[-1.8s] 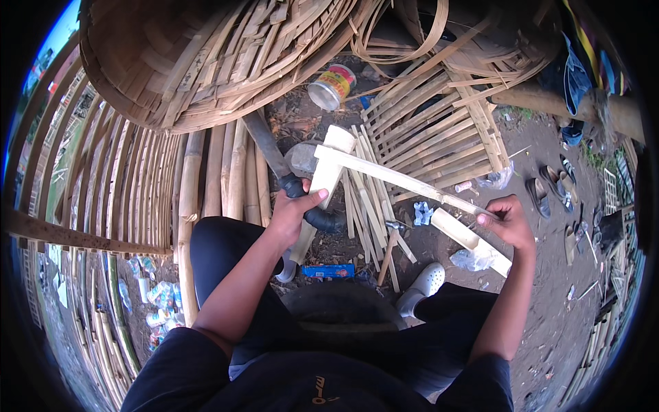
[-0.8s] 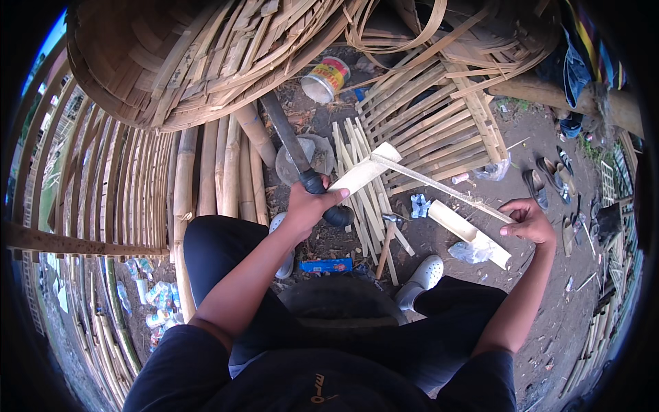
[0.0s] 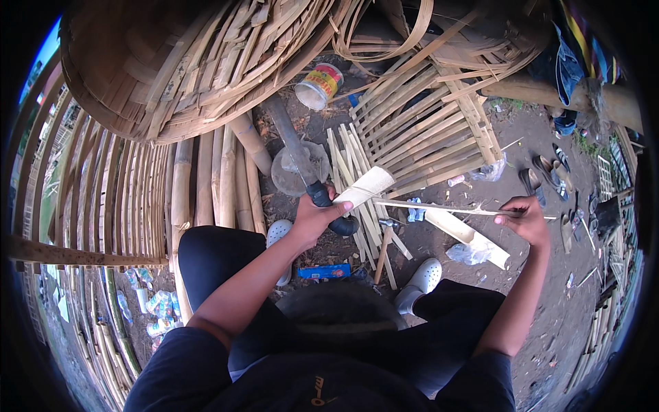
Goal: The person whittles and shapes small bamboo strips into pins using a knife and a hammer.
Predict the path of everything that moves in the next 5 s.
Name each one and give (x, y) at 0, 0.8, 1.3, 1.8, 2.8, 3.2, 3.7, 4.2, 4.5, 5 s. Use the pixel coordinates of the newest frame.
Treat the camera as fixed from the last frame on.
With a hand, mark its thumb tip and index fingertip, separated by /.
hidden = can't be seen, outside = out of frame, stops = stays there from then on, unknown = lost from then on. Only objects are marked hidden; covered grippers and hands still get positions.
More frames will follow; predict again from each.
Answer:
machete with black handle: (305, 168) (279, 170) (291, 166) (309, 172) (294, 199) (308, 201) (318, 206) (322, 197) (308, 194) (312, 198)
wide split bamboo piece: (348, 199) (319, 196) (332, 193) (351, 201) (336, 188) (329, 186) (327, 183) (327, 178) (335, 174) (330, 180)
long thin bamboo strip: (458, 210) (426, 176) hidden hidden hidden hidden hidden hidden hidden hidden
left hand: (351, 206)/(333, 201) (321, 200)/(304, 199) (332, 199)/(315, 197) (346, 207)/(330, 205) (297, 235)/(296, 234) (308, 235)/(299, 250) (314, 232)/(304, 252) (313, 238)/(297, 251) (299, 224)/(299, 251) (307, 226)/(299, 250)
right hand: (496, 220)/(503, 217) (459, 214)/(458, 210) (402, 161)/(408, 150) (382, 189)/(382, 193) (349, 180)/(358, 183) (339, 176)/(350, 183) (341, 176)/(347, 180) (333, 171)/(339, 174) (341, 167)/(350, 174) (334, 172)/(344, 177)

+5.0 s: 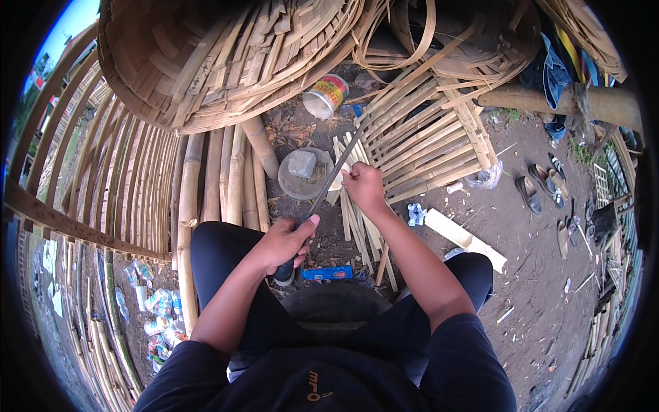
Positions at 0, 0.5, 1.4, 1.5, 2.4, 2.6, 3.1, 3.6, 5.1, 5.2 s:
machete with black handle: (324, 192) (328, 192) (321, 188) (323, 188) (320, 191) (315, 191) (320, 190) (329, 194) (316, 182) (314, 178)
hammer with wooden handle: (382, 260) (382, 260) (382, 260) (382, 260) (382, 260) (382, 260) (382, 260) (382, 260) (386, 212) (385, 192)
wide split bamboo piece: (338, 181) (335, 179) (333, 184) (333, 185) (334, 188) (335, 189) (334, 189) (343, 188) (327, 183) (323, 181)
left hand: (319, 217)/(310, 241) (322, 222)/(309, 245) (316, 219)/(309, 239) (317, 220)/(309, 240) (314, 226)/(302, 241) (306, 222)/(298, 230) (308, 219)/(295, 216) (317, 219)/(299, 225) (304, 211)/(289, 217) (303, 211)/(286, 216)
right hand: (342, 174)/(351, 179) (341, 172)/(349, 177) (339, 174)/(347, 180) (338, 174)/(346, 180) (341, 174)/(349, 179) (341, 175)/(349, 180) (341, 176)/(351, 181) (388, 212)/(390, 214) (389, 219)/(391, 222) (399, 198)/(401, 207)

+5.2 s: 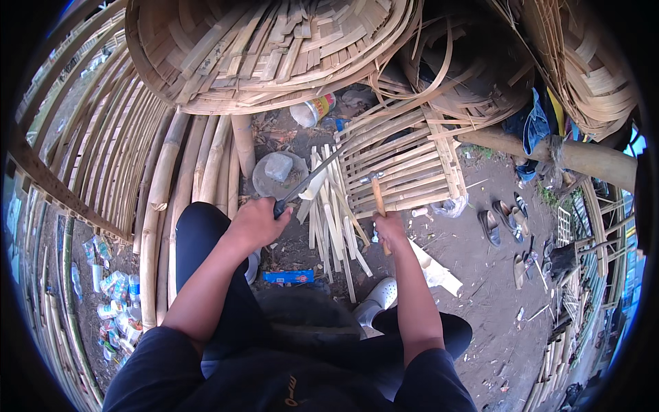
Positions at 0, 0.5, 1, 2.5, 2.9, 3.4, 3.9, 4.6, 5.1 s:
hammer with wooden handle: (380, 206) (275, 228) (147, 277) (187, 342) (436, 186) hidden (441, 220) (314, 212) (108, 337)
left hand: (289, 211)/(270, 214) (301, 219)/(277, 216) (297, 221)/(279, 215) (274, 219)/(269, 205) (260, 222)/(256, 206) stops
right hand: (376, 215)/(377, 224) (376, 228)/(382, 241) (344, 216)/(353, 225) (362, 212)/(368, 229) (404, 206)/(394, 221) (357, 214)/(360, 230) (386, 214)/(379, 221) (370, 204)/(372, 220) (353, 213)/(357, 229)

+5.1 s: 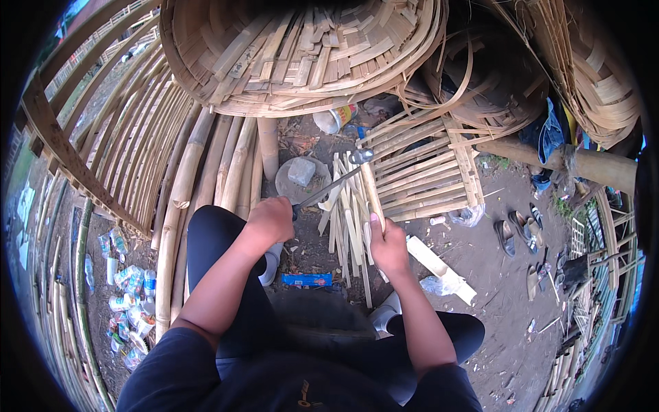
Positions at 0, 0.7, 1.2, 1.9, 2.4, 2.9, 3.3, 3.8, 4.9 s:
machete with black handle: (322, 193) (328, 189) (320, 192) (316, 200) (320, 198) (324, 203) (333, 207) (332, 207) (333, 222)
hammer with wooden handle: (372, 191) (408, 200) (369, 193) (364, 191) (413, 170) (368, 198) (360, 213) (414, 233) (345, 229)
wide split bamboo piece: (329, 200) (333, 200) (329, 200) (327, 203) (328, 202) (334, 200) (340, 208) (342, 202) (347, 215)
left hand: (281, 225)/(277, 209) (282, 224)/(276, 207) (279, 226)/(275, 209) (279, 230)/(276, 216) (281, 232)/(277, 216) (291, 238)/(284, 224) (312, 235)/(298, 230) (304, 235)/(288, 224) (295, 240)/(289, 230)
right hand: (373, 217)/(375, 232) (393, 217)/(389, 231) (376, 215)/(381, 228) (368, 217)/(372, 230) (402, 205)/(399, 217) (371, 224)/(373, 238) (366, 237)/(370, 251) (394, 245)/(388, 251) (354, 251)/(360, 258)

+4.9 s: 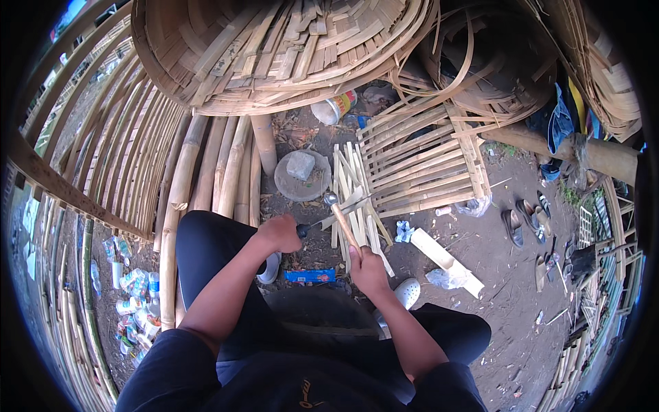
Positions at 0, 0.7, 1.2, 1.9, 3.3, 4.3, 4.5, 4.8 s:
machete with black handle: (329, 217) (320, 204) (319, 204) (320, 206) (313, 203) stops
hammer with wooden handle: (343, 225) (405, 194) (351, 211) (346, 220) (347, 207) (360, 193) (338, 221) (339, 211)
wide split bamboo piece: (344, 209) (334, 193) (331, 202) (332, 199) (328, 196) (327, 193) (332, 185) (325, 192)
left hand: (291, 238)/(285, 227) (289, 235)/(281, 229) (287, 235)/(279, 229) (287, 234)/(279, 228) (286, 233)/(279, 240) stops
right hand: (353, 247)/(359, 254) (391, 233)/(389, 244) (355, 239)/(360, 253) (353, 241)/(358, 253) (354, 235)/(357, 246) (356, 226)/(358, 232) (342, 240)/(347, 249) (344, 236)/(349, 249)

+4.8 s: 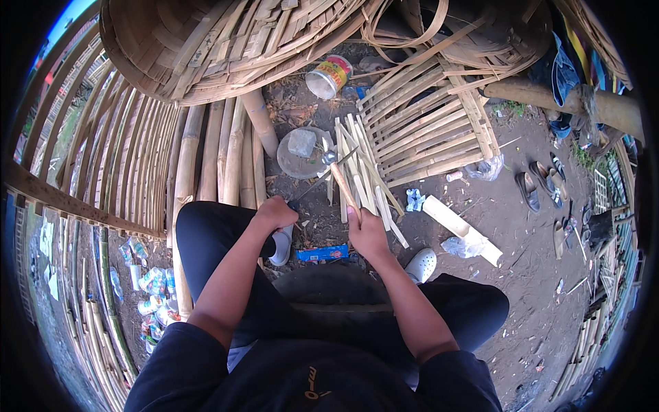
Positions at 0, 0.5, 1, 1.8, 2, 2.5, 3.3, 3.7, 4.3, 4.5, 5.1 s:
machete with black handle: (314, 184) (316, 188) (311, 181) (308, 178) (314, 184) (319, 190) (312, 187) (324, 189) (322, 191) (314, 197) (308, 207)
hammer with wooden handle: (342, 185) (385, 181) (330, 250) (360, 189) (387, 150) (355, 194) (380, 162) (365, 187) (388, 181) (345, 189) (341, 202)
wide split bamboo piece: (326, 168) (329, 168) (326, 166) (319, 163) (327, 171) (331, 173) (318, 174) (333, 171) (333, 172) (322, 179) (315, 190)
right hand: (349, 211)/(357, 224) (362, 200)/(364, 209) (351, 242)/(366, 261) (363, 202)/(367, 215) (385, 175)/(385, 195) (357, 205)/(361, 218) (377, 187)/(373, 204) (368, 208)/(368, 218) (373, 196)/(373, 204) (352, 206)/(357, 217) (347, 214)/(352, 225)

